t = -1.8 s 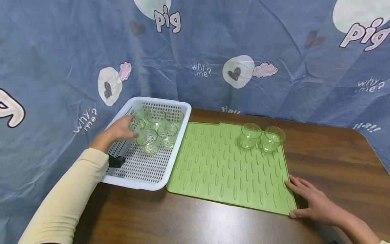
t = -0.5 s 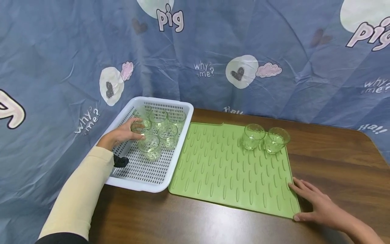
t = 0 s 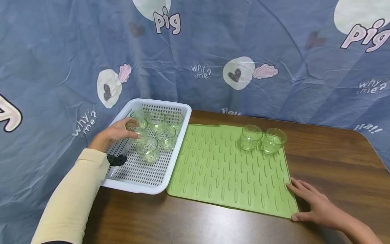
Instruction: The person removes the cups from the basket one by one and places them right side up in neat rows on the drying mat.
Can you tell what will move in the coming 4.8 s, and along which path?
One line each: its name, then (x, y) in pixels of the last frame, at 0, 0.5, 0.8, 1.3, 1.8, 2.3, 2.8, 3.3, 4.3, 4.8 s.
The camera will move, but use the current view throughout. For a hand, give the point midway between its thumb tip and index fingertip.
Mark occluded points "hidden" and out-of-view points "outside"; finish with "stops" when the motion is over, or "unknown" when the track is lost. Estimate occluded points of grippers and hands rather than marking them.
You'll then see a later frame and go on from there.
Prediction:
clear green glass cup: (138, 129) (130, 119) (129, 116) (130, 112) (145, 103) (185, 98) (202, 94) (214, 106) (228, 128) (229, 134)
left hand: (134, 128) (126, 114) (126, 111) (128, 106) (142, 97) (182, 90) (200, 89) (211, 101) (224, 124) (225, 130)

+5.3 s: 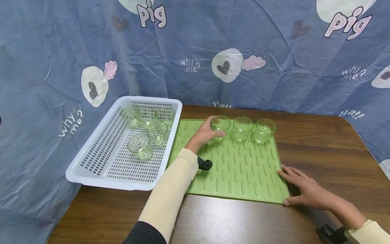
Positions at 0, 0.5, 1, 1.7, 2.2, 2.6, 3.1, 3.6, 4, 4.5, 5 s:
left hand: (215, 124) (215, 125) (214, 127) (202, 125) (199, 107) (156, 118) (127, 137) (132, 142) (132, 142) (135, 144) (140, 147)

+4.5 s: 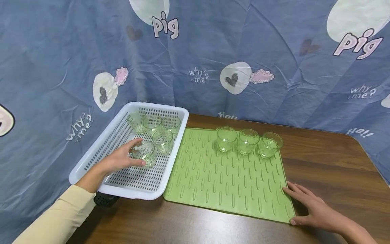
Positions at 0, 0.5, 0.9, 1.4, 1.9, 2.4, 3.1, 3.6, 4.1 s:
clear green glass cup: (144, 154) (147, 156) (147, 157) (148, 157) (146, 153) (139, 147) (171, 129) (201, 116) (204, 123)
left hand: (140, 150) (144, 153) (146, 155) (147, 154) (144, 150) (137, 143) (169, 125) (197, 112) (199, 118)

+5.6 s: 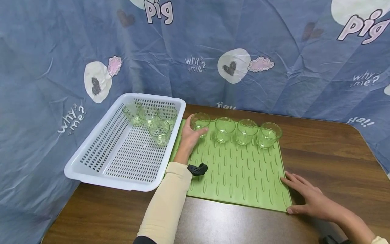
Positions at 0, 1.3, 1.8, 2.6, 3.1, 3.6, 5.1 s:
left hand: (195, 121) (194, 119) (198, 103) (182, 86) (148, 103) (146, 112) (153, 129)

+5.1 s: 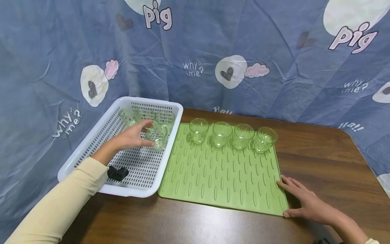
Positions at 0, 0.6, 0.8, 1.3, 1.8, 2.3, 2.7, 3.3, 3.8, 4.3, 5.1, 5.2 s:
clear green glass cup: (157, 137) (157, 136) (157, 136) (157, 137) (157, 138) (152, 130) (156, 124) (185, 120) (225, 122) (252, 139) (268, 155) (269, 157)
left hand: (150, 133) (155, 134) (155, 134) (154, 134) (155, 136) (150, 129) (154, 123) (184, 117) (220, 120) (247, 138) (263, 153) (264, 154)

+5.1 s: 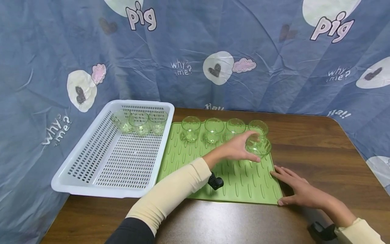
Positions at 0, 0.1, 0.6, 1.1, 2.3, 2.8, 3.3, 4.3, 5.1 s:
clear green glass cup: (258, 148) (258, 149) (259, 153) stops
left hand: (253, 146) (254, 147) (255, 150) (256, 152) (256, 152) (252, 140) (224, 96) (134, 90) (116, 106)

